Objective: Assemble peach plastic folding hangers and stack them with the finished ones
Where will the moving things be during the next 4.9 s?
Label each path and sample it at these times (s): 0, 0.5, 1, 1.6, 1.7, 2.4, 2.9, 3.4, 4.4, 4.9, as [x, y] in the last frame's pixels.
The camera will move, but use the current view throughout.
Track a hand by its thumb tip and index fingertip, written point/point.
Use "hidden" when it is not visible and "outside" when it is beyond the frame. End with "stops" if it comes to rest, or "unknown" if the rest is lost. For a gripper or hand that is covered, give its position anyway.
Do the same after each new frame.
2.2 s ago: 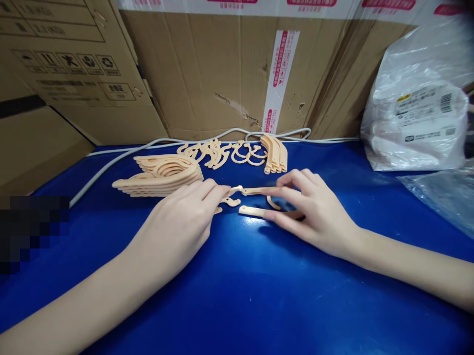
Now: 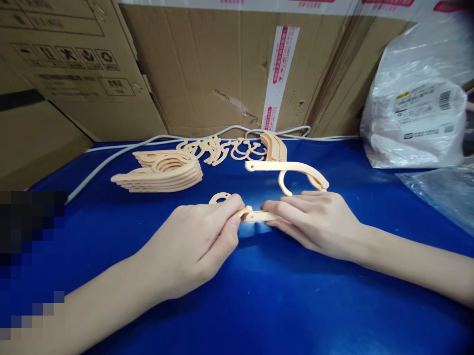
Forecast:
peach folding hanger body with hook: [287, 189] [283, 196] [282, 197] [281, 199] [281, 198] [279, 204] [281, 201] [279, 208] [278, 207] [278, 203]
small peach hanger end piece: [240, 213] [237, 223] [236, 222] [237, 221] [237, 221] [241, 227] [242, 225] [241, 232] [237, 229] [230, 229]
left hand: [239, 216]/[237, 233] [252, 231]/[235, 230] [251, 230]/[228, 223] [256, 231]/[228, 222] [255, 230]/[229, 222] [248, 231]/[226, 229] [247, 229]/[228, 227] [248, 231]/[222, 236] [246, 230]/[223, 233] [240, 228]/[221, 236]
right hand: [270, 219]/[266, 211] [268, 226]/[266, 219] [268, 226]/[267, 221] [267, 227]/[277, 229] [267, 227]/[277, 228] [268, 233]/[273, 232] [270, 230]/[275, 229] [270, 238]/[285, 241] [267, 235]/[271, 236] [265, 231]/[254, 221]

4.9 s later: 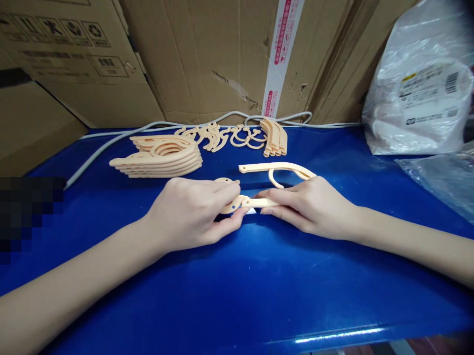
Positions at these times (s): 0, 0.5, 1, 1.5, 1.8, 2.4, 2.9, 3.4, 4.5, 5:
peach folding hanger body with hook: [278, 182] [278, 184] [278, 185] [280, 181] [277, 184] [275, 168] [275, 175] [276, 190] [273, 181] [274, 182]
small peach hanger end piece: [231, 206] [231, 209] [230, 212] [232, 207] [234, 219] [227, 201] [226, 196] [239, 225] [239, 180] [241, 182]
left hand: [241, 205]/[222, 213] [242, 207]/[220, 217] [240, 207]/[218, 221] [241, 202]/[224, 213] [243, 215]/[221, 225] [237, 198]/[217, 207] [234, 193]/[214, 203] [228, 222]/[230, 228] [223, 194]/[243, 198] [221, 194]/[246, 196]
right hand: [265, 209]/[254, 202] [267, 211]/[253, 200] [266, 211]/[253, 201] [264, 208]/[259, 201] [269, 215]/[257, 203] [280, 185]/[271, 182] [286, 168]/[281, 172] [284, 172]/[275, 174] [283, 170]/[279, 172] [286, 169]/[278, 171]

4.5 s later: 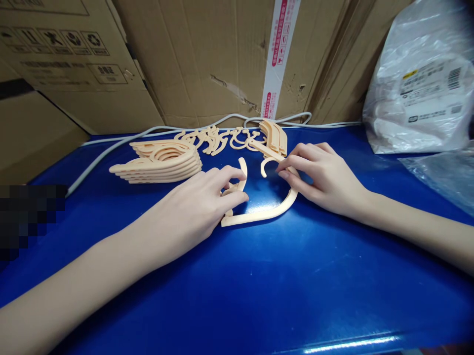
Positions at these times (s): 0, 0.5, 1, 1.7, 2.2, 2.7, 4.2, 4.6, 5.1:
peach folding hanger body with hook: [274, 184] [275, 185] [275, 185] [275, 181] [275, 182] [274, 182] [268, 218] [273, 217] [262, 220]
small peach hanger end piece: [238, 184] [241, 186] [246, 192] [256, 191] [267, 201] [270, 206] hidden hidden hidden
small peach hanger end piece: [220, 186] [220, 186] [220, 186] [220, 186] [220, 186] [220, 186] [220, 186] [209, 188] [250, 172]
left hand: [223, 199]/[244, 202] [221, 199]/[246, 201] [249, 223]/[250, 209] [249, 217]/[257, 202] [251, 219]/[260, 212] [247, 217]/[261, 213] [254, 237]/[260, 236] [258, 242]/[273, 231] [233, 203]/[252, 214]
right hand: [284, 173]/[279, 175] [286, 172]/[279, 174] [285, 173]/[279, 174] [284, 173]/[279, 173] [282, 172]/[279, 171] [280, 175]/[276, 173] [270, 202]/[258, 194] [234, 185]/[230, 179] [257, 173]/[250, 170]

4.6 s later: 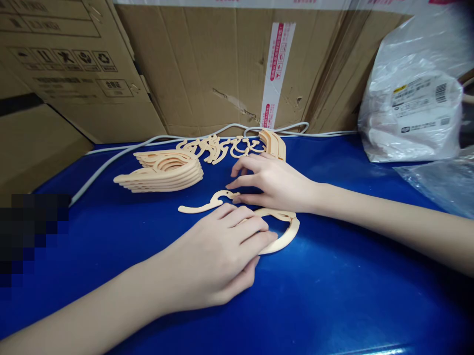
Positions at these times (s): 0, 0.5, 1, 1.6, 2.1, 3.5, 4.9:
peach folding hanger body with hook: [273, 229] [262, 232] [251, 233] [225, 219] [227, 224] [234, 213] [236, 213]
small peach hanger end piece: hidden hidden [237, 212] [239, 198] [239, 197] hidden hidden
small peach hanger end piece: [212, 201] [250, 185] [258, 193] [274, 192] [272, 193] [282, 197] [284, 215]
left hand: [258, 255]/[273, 243] [235, 216]/[253, 225] [240, 219]/[233, 205] [212, 204]/[244, 197] [241, 235]/[242, 226] [255, 226]/[251, 226] [256, 227]/[254, 226]
right hand: [235, 197]/[231, 190] [257, 184]/[250, 181] [276, 195]/[270, 191] [276, 224]/[265, 221] [289, 204]/[274, 204] [287, 196]/[280, 205] [279, 218]/[273, 212]

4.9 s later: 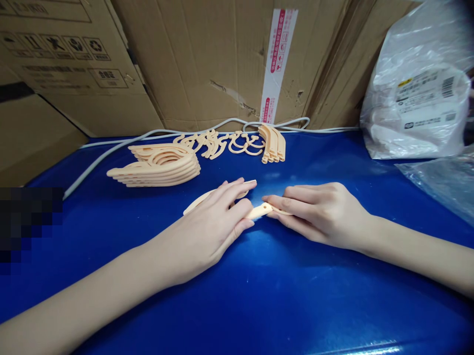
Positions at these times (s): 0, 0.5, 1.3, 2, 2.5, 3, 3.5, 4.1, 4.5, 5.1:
peach folding hanger body with hook: [231, 208] [231, 209] [232, 210] [231, 212] [232, 211] [232, 211] [233, 216] [224, 216] [221, 217] [221, 224]
small peach hanger end piece: [280, 210] [282, 213] [284, 214] [285, 214] [286, 214] [287, 218] [288, 226] [285, 228] [271, 210] [254, 229]
left hand: [251, 222]/[250, 221] [252, 224]/[250, 224] [251, 225]/[249, 228] [252, 226]/[251, 224] [253, 226]/[252, 224] [253, 229]/[252, 227] [245, 219]/[247, 225] [239, 217]/[245, 189] [234, 204]/[238, 183] [234, 204]/[238, 184]
right hand: [276, 213]/[269, 207] [274, 214]/[269, 208] [272, 217]/[267, 211] [264, 221]/[264, 221] [266, 223]/[277, 223] [268, 224]/[283, 227] [269, 231]/[282, 228] [280, 240]/[272, 235] [285, 235]/[265, 235] [272, 270]/[269, 258]

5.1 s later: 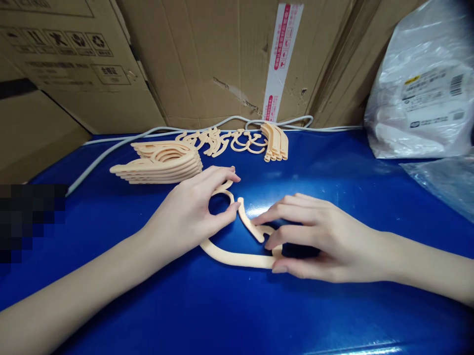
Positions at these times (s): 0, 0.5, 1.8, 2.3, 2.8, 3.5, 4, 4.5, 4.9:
peach folding hanger body with hook: [222, 222] [227, 219] [249, 217] [259, 211] [258, 213] [263, 202] stops
small peach hanger end piece: [224, 184] [228, 186] [241, 196] [244, 195] hidden hidden hidden hidden hidden
small peach hanger end piece: [256, 228] [243, 242] [264, 200] [268, 193] hidden hidden hidden hidden hidden
left hand: [236, 202]/[240, 182] [241, 205]/[243, 185] [234, 202]/[251, 192] [234, 210]/[251, 190] [250, 238]/[254, 186] [251, 226]/[260, 181] [254, 231]/[259, 180] [254, 235]/[258, 182] [254, 233]/[255, 180]
right hand: [273, 269]/[271, 257] [280, 255]/[259, 260] [277, 215]/[265, 206] [270, 222]/[262, 191] [278, 228]/[258, 194] [280, 204]/[293, 213] [278, 205]/[292, 215] stops

